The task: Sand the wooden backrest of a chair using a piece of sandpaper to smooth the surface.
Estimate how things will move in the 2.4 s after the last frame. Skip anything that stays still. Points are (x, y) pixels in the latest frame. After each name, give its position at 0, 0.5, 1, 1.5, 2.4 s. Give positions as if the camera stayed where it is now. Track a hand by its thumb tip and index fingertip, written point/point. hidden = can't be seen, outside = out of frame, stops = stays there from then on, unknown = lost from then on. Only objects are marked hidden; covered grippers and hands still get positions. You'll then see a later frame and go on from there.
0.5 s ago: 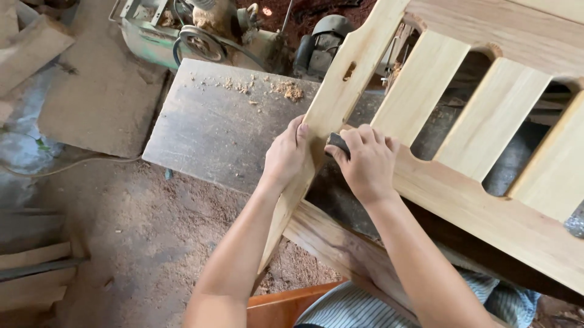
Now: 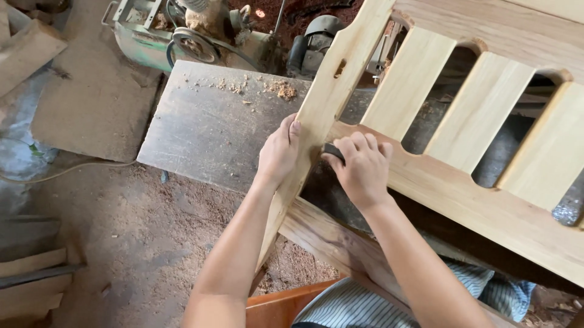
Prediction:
dark piece of sandpaper: (333, 151) (351, 161) (370, 170) (385, 181) (399, 185)
right hand: (330, 161)/(340, 149) (344, 167)/(358, 156) (360, 176)/(375, 162) (374, 187)/(387, 173) (389, 190)/(406, 177)

